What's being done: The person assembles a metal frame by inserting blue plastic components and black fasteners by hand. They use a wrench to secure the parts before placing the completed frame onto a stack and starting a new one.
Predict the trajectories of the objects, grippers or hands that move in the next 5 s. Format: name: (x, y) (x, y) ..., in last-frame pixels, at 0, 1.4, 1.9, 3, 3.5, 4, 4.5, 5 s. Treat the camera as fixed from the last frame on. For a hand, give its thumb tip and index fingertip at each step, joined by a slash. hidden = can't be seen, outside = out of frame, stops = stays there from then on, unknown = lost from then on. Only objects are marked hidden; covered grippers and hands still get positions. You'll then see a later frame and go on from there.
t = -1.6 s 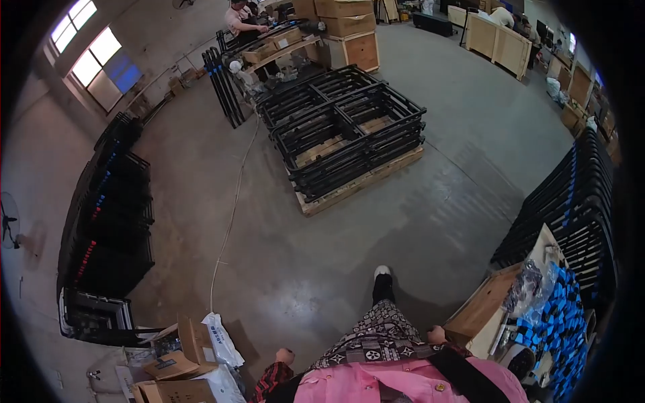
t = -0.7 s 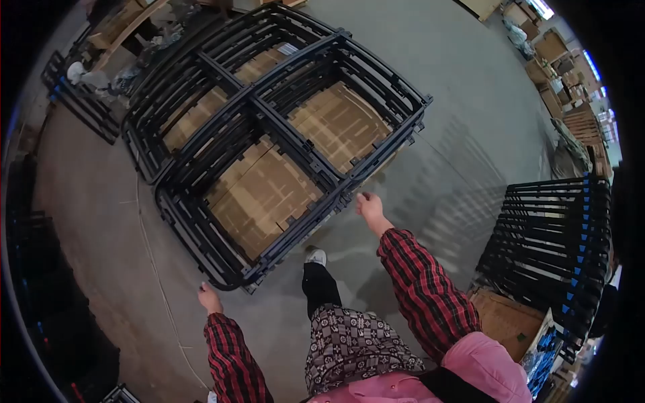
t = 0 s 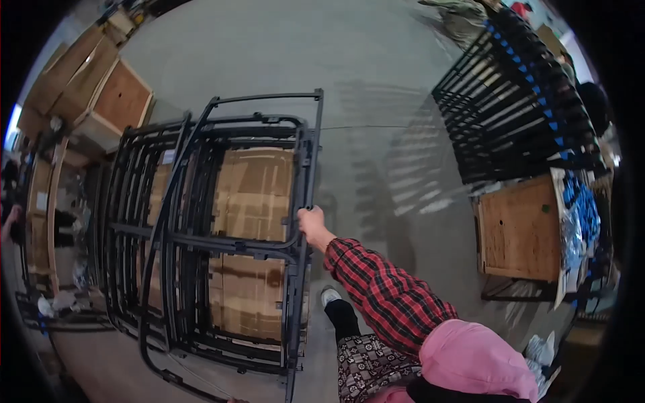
black U-shaped metal frame: (230, 245) hidden (597, 299) (602, 276) (601, 282) stops
blue and black plastic component: hidden hidden hidden hidden hidden hidden (587, 276) (591, 288)
right hand: (298, 213)/(301, 213) outside (527, 346)/(527, 344) (584, 288)/(583, 285) (591, 258)/(590, 257) (583, 235)/(583, 235) (587, 281)/(585, 280) (589, 294)/(589, 288)

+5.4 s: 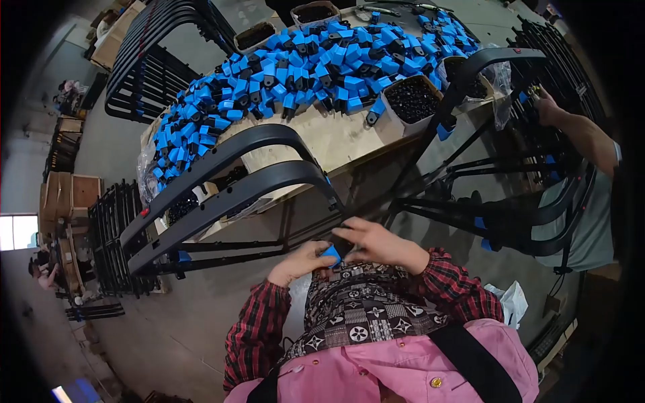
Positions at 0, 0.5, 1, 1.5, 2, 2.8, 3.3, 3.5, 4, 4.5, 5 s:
blue and black plastic component: (331, 255) (336, 223) (341, 222) (341, 217) (341, 216) (328, 215) (320, 211) (322, 210) (328, 215) (333, 217) (333, 217)
left hand: (338, 262)/(339, 259) (346, 224)/(325, 214) (350, 221)/(331, 209) (348, 217)/(333, 212) (348, 215)/(332, 209) (238, 230)/(233, 226) (194, 205)/(190, 198) (194, 208)/(190, 199) (313, 208)/(317, 206) (325, 214)/(322, 202) (325, 211)/(326, 206)
right hand: (347, 249)/(338, 233) (353, 211)/(347, 204) (352, 206)/(347, 198) (351, 207)/(346, 198) (347, 201)/(345, 192) (330, 218)/(337, 191) (331, 214)/(339, 191) (332, 215)/(339, 191) stops

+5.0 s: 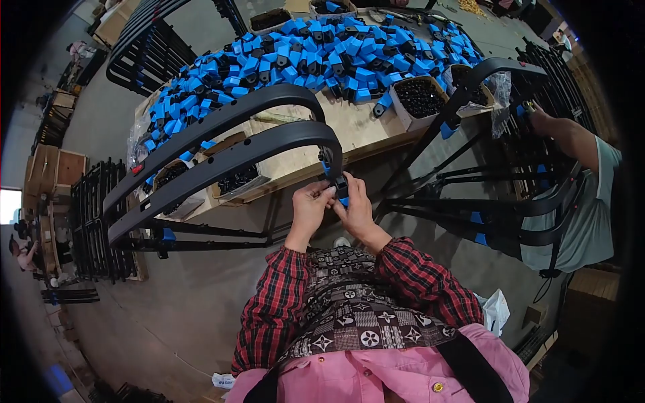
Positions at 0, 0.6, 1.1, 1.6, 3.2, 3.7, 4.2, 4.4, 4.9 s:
blue and black plastic component: hidden hidden hidden hidden (196, 139) (187, 276) (170, 267) stops
left hand: (332, 190)/(332, 186) (322, 183)/(323, 182) (328, 184)/(326, 187) (322, 182)/(319, 184) (197, 254)/(202, 251) (169, 275)/(173, 270) (158, 263)/(157, 256) stops
right hand: (336, 201)/(346, 172) (337, 200)/(345, 175) (338, 201)/(344, 174) (337, 200)/(343, 174) (191, 144)/(196, 132) (184, 284)/(191, 268) (167, 272)/(171, 257) stops

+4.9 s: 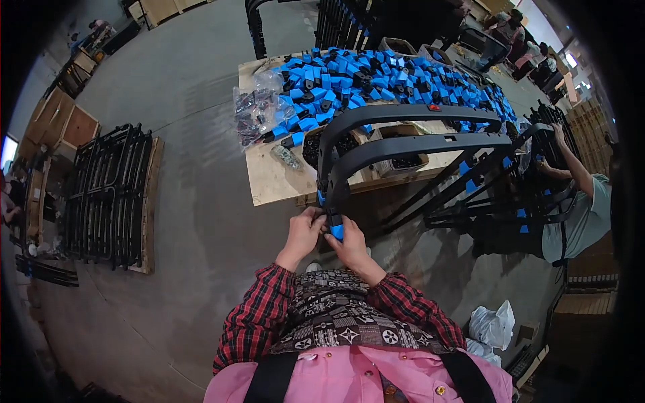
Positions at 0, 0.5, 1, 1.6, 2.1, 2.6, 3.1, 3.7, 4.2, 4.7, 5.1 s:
left hand: (323, 221)/(322, 211) (337, 228)/(329, 212) stops
right hand: (328, 237)/(340, 216) (330, 237)/(339, 219) (345, 152)/(344, 147) (353, 212)/(346, 206) (345, 217)/(344, 205) (343, 214)/(342, 210) (346, 214)/(343, 207) (345, 217)/(345, 207) (342, 209)/(341, 212) (346, 215)/(344, 208) (342, 209)/(341, 212)

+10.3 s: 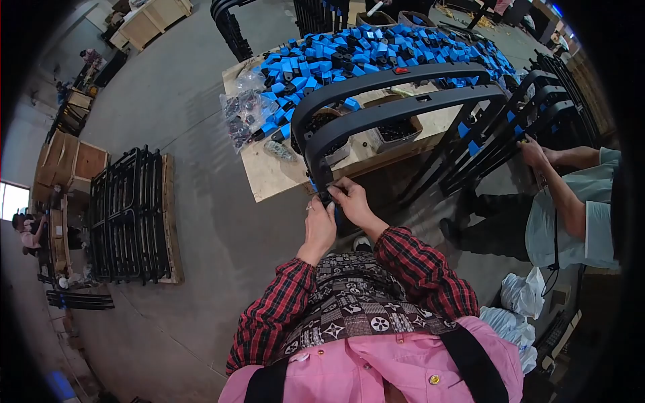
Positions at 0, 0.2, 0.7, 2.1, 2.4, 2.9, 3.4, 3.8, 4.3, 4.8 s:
red and black switch: hidden hidden hidden hidden hidden (345, 199) (438, 186) (440, 165) (429, 88) (434, 86)
metal ratchet wrench: hidden hidden hidden (399, 96) (399, 96) (399, 96) (399, 96) (399, 96) (416, 118) (437, 151)
left hand: (330, 204)/(320, 196) (329, 204)/(320, 198) (330, 204)/(320, 199) (244, 114)/(244, 110) (260, 120)/(254, 119) (340, 204)/(341, 172) (434, 201)/(441, 176) (437, 171)/(440, 156) (428, 97)/(428, 80) (430, 94)/(435, 80)
right hand: (331, 188)/(332, 186) (330, 189)/(334, 190) (333, 192)/(334, 191) (393, 279)/(393, 278) (393, 290)/(395, 288) (378, 221)/(376, 208) (437, 195)/(437, 177) (445, 162)/(446, 140) (421, 102)/(421, 102) (455, 160)/(448, 157)

